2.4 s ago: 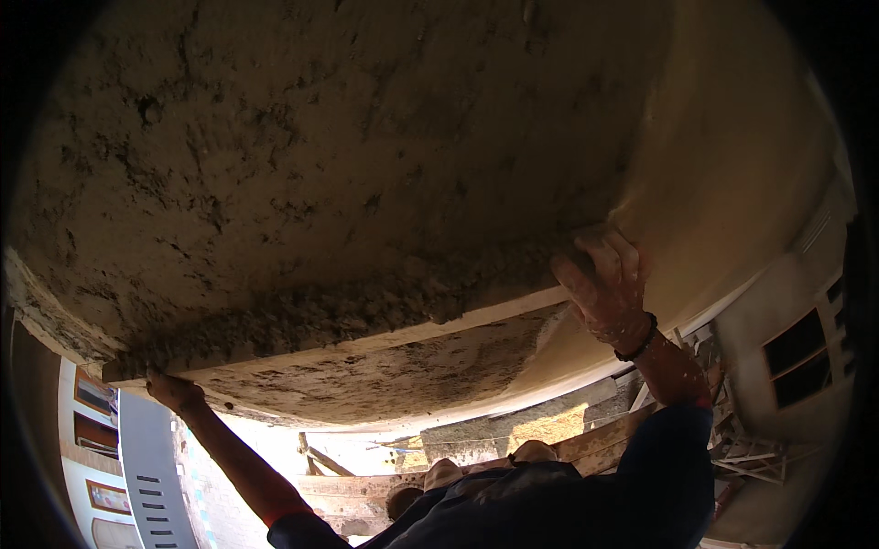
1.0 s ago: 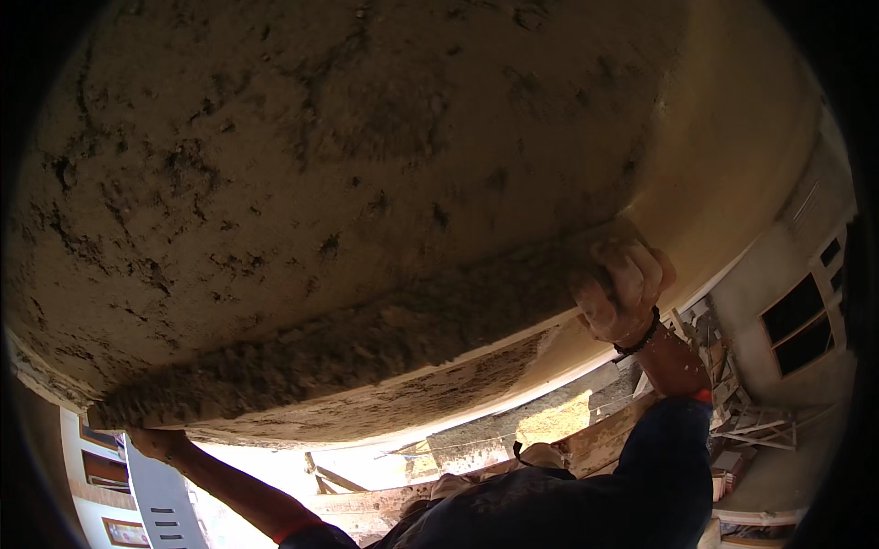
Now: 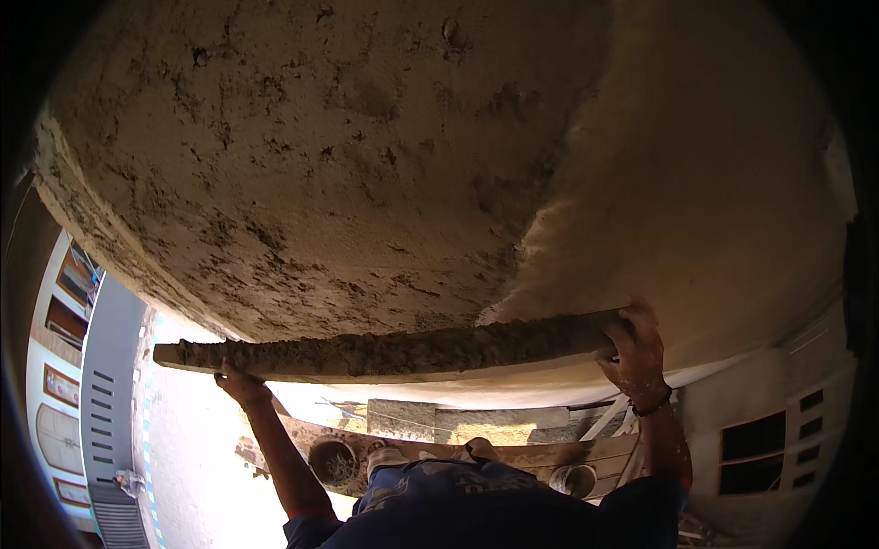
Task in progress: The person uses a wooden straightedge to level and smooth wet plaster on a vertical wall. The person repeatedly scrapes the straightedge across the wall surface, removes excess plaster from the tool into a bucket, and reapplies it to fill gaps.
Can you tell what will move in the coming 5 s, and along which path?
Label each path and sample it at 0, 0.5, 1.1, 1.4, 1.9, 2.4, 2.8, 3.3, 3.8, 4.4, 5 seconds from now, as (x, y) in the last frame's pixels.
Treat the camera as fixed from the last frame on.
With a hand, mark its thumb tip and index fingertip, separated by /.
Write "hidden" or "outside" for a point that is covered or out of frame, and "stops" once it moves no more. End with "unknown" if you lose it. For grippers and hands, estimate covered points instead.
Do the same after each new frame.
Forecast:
long wooden straightedge: (398, 357) (379, 409) (360, 419) (333, 435) (264, 498) (331, 450) (361, 432) (375, 396) (389, 382) (294, 289) (268, 277)
left hand: (224, 356)/(221, 360) (300, 422)/(298, 427) (332, 447)/(335, 440) (331, 464)/(334, 448) (267, 486)/(247, 458) (328, 457)/(330, 453) (341, 446)/(345, 441) (326, 393)/(324, 406) (324, 377)/(326, 387) (235, 272)/(235, 287) (224, 267)/(220, 270)
right hand: (606, 353)/(612, 330) (630, 321)/(634, 283) (330, 412)/(306, 416) (288, 453)/(276, 462) (277, 461)/(263, 465) (286, 477)/(273, 483) (298, 454)/(281, 462) (610, 359)/(605, 336) (614, 373)/(612, 350) (560, 335)/(564, 306) (541, 304)/(550, 283)

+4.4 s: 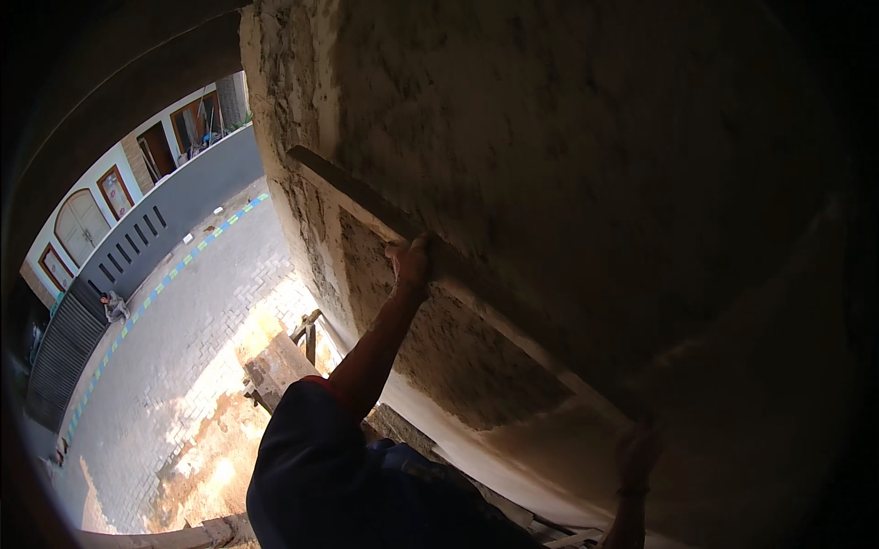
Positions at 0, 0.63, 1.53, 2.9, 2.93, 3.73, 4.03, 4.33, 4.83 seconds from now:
long wooden straightedge: (470, 285) (447, 260) (460, 243) (551, 228) (545, 233) (562, 209) (569, 274) (621, 233) (605, 163)
left hand: (425, 236)/(406, 246) (418, 225)/(407, 224) (427, 198)/(413, 198) (350, 95)/(351, 96) (360, 109)/(363, 111) (353, 61)/(348, 62) (410, 152)/(406, 150) (369, 66)/(369, 60) (362, 31)/(370, 43)
right hand: (630, 437)/(646, 416) (632, 407)/(647, 394) (639, 403)/(658, 398) (665, 308)/(674, 291) (665, 324)/(675, 308) (668, 285)/(683, 272) (674, 381)/(686, 368) (723, 319)/(739, 298) (719, 277)/(741, 243)

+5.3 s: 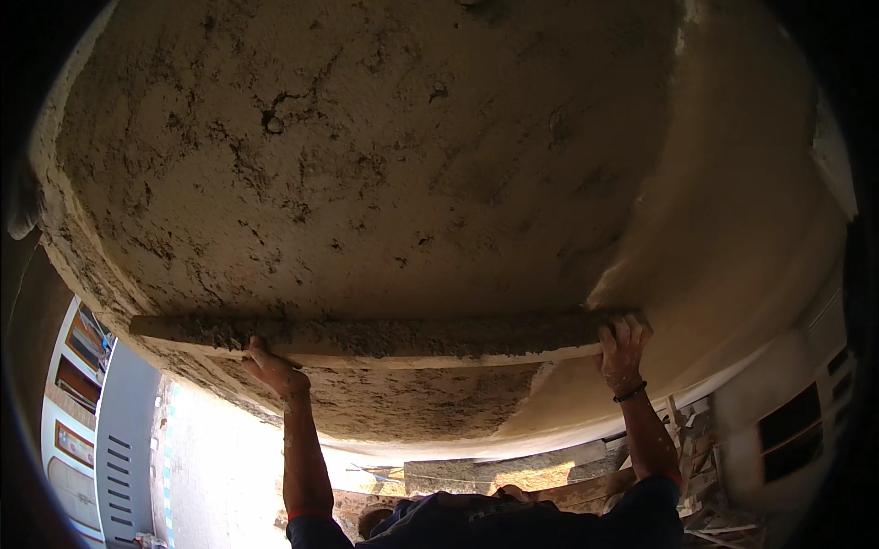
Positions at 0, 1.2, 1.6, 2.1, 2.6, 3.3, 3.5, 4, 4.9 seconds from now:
long wooden straightedge: (398, 343) outside (308, 144) outside (331, 224) (492, 473) (475, 494) (415, 504) outside
left hand: (244, 340)/(246, 335) (91, 89)/(105, 105) (155, 150)/(168, 191) (93, 96)/(110, 111) (154, 262)/(155, 257) (373, 501)/(385, 496) (394, 509)/(399, 498) (392, 529)/(394, 517) outside/(360, 534)
right hand: (602, 336)/(603, 323) outside (709, 181)/(724, 150) (692, 77)/(713, 43) (708, 222)/(737, 177) (721, 311)/(719, 281) (703, 336)/(699, 305) (421, 525)/(401, 538) outside

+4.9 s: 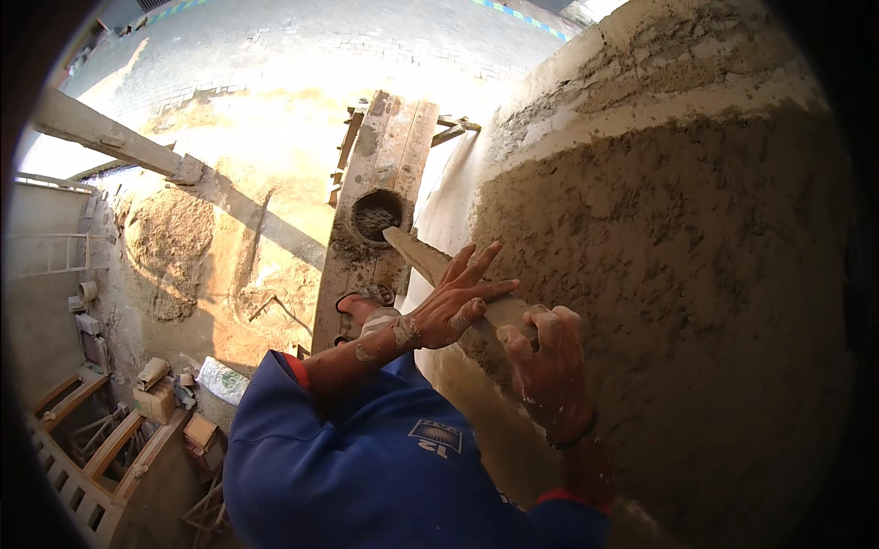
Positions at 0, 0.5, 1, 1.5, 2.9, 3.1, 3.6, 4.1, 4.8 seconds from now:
long wooden straightedge: (442, 272) (464, 292) (455, 325) (512, 365) (489, 336) (500, 330) (506, 344) (511, 277) (521, 288)
left hand: (485, 309)/(515, 288) (389, 241)/(379, 244) (413, 252)/(422, 260) (465, 276)/(472, 287) (503, 244)/(486, 242) (514, 240)/(509, 244) (528, 234)/(533, 235) (518, 242)/(522, 234) (544, 209)/(546, 206)
right hand: (521, 344)/(513, 333) (505, 382)/(499, 375) (508, 374)/(508, 364) (573, 535)/(600, 536) (459, 484)/(480, 488) (472, 456)/(487, 456) (478, 419)/(487, 420) (473, 408)/(482, 414) (484, 405)/(496, 409)

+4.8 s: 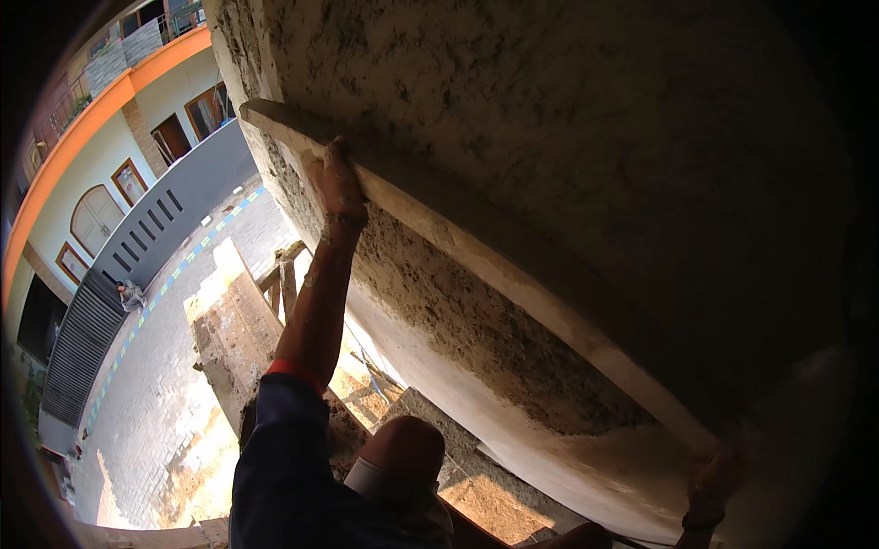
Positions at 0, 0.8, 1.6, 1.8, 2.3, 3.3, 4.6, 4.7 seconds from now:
long wooden straightedge: (481, 254) (515, 175) (641, 30) (607, 75) (687, 236) (770, 126) hidden hidden
left hand: (337, 145)/(347, 148) (319, 72)/(331, 80) outside outside (352, 20)/(367, 28) outside unknown
right hand: (709, 453)/(731, 429) (745, 410)/(786, 379) unknown

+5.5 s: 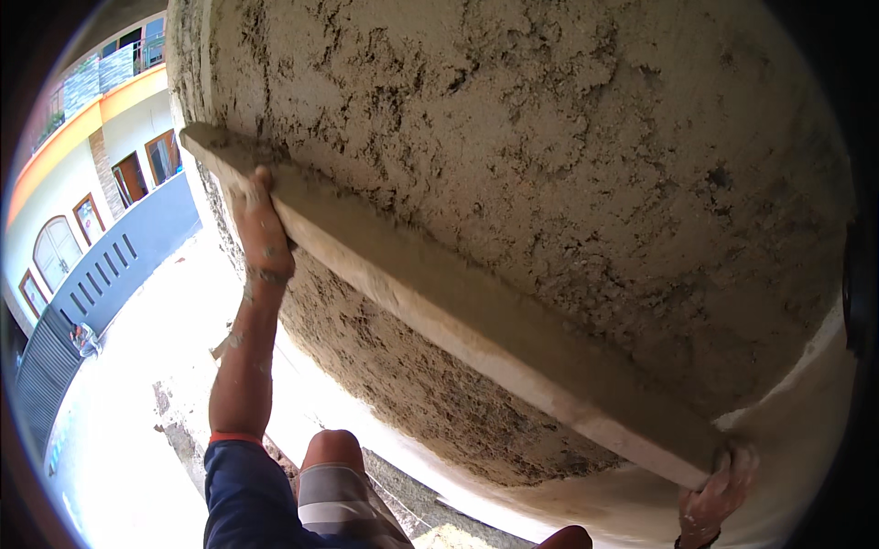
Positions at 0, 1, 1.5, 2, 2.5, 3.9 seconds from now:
long wooden straightedge: (446, 309) (370, 370) (387, 400) (366, 354) (377, 359) (367, 332)
left hand: (253, 170)/(272, 169) (307, 314)/(308, 320) (344, 363)/(345, 362) (271, 267)/(273, 270) (319, 326)/(318, 318) (306, 286)/(304, 278)
right hand: (689, 471)/(728, 450) (590, 499)/(603, 484) (611, 508)/(622, 495) (564, 475)/(582, 448) (607, 503)/(632, 490) (590, 497)/(621, 480)

